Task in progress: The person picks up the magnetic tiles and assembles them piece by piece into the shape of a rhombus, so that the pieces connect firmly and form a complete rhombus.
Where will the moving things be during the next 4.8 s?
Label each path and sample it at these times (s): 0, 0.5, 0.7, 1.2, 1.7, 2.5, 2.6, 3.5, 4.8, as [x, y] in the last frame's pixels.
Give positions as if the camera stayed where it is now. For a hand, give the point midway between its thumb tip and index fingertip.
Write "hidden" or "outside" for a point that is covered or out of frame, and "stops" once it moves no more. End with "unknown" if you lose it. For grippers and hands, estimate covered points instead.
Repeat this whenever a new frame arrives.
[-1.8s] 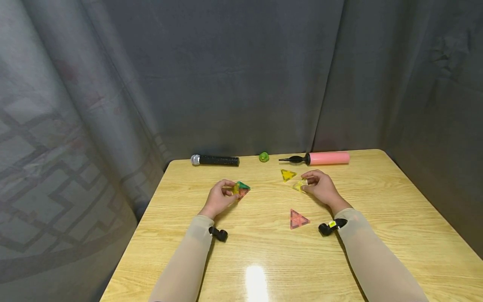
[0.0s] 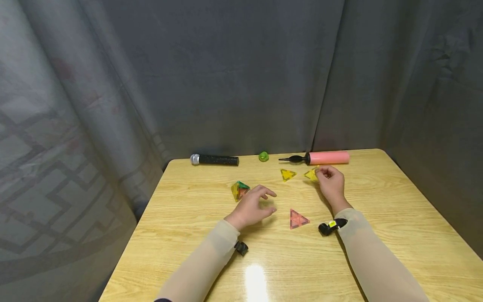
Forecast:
pink triangular magnetic tile: [297, 220] [297, 220] [297, 220] [298, 220] [298, 221] [295, 217] [294, 216] [282, 205] [281, 198]
yellow triangular magnetic tile: [312, 174] [312, 174] [312, 174] [312, 175] [312, 175] [311, 174] [311, 174] [304, 176] [295, 179]
left hand: [279, 204] [292, 215] [296, 219] [302, 225] [303, 228] [299, 225] [297, 223] [284, 212] [284, 212]
right hand: [322, 171] [322, 171] [323, 171] [323, 171] [322, 171] [321, 171] [321, 171] [314, 172] [304, 178]

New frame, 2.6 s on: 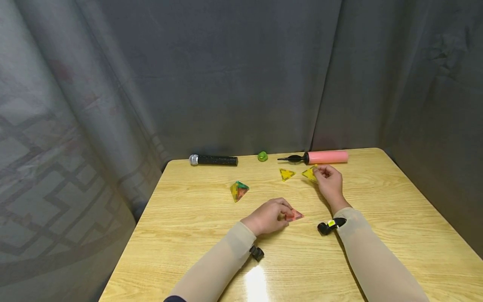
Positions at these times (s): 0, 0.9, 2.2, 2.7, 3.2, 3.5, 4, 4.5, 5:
pink triangular magnetic tile: [293, 216] [282, 204] [281, 198] stops
yellow triangular magnetic tile: [310, 174] [303, 176] [294, 179] [287, 181] [284, 183] [284, 183] [283, 186] stops
left hand: [296, 223] [284, 212] stops
right hand: [320, 170] [312, 172] [303, 178] [296, 180] [292, 183] [292, 183] [291, 184] [290, 188] [290, 189]

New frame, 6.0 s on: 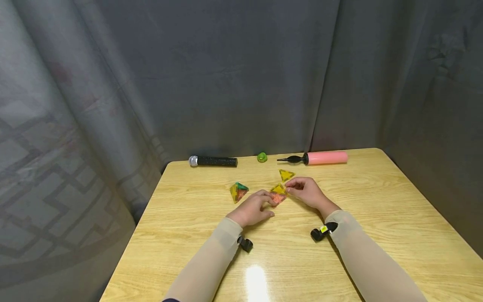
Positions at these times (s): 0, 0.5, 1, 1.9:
right hand: [289, 188] [295, 183] [301, 177] [293, 172]

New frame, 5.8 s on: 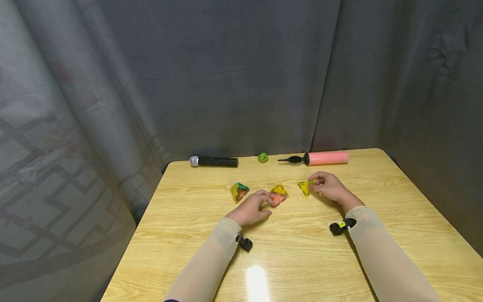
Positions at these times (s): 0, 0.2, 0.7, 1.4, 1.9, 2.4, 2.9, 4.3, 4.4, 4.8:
yellow triangular magnetic tile: [305, 187] [306, 185] [306, 180] [305, 174] [305, 173] [303, 173] [301, 175] [291, 188] stops
right hand: [314, 185] [314, 183] [315, 177] [317, 175] [316, 174] [313, 173] [311, 174] [299, 185] stops

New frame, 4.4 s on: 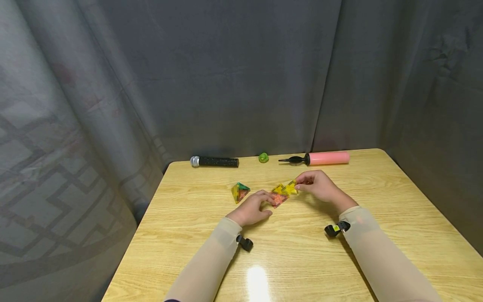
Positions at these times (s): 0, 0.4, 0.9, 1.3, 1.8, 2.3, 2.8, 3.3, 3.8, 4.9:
yellow triangular magnetic tile: [291, 189] [290, 191] [286, 194] [284, 196] [283, 198] stops
right hand: [299, 186] [298, 188] [295, 191] [292, 192] [289, 195] [288, 195] stops

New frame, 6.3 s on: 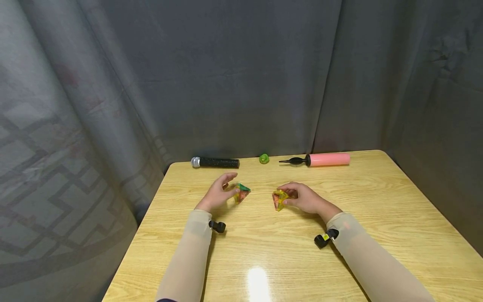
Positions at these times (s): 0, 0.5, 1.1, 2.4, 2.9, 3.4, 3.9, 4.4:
green, yellow and red magnetic tile pyramid: [241, 193] [241, 193] [243, 196] [256, 200] [260, 201] stops
left hand: [240, 182] [242, 189] [244, 195] [258, 201] [260, 201] stops

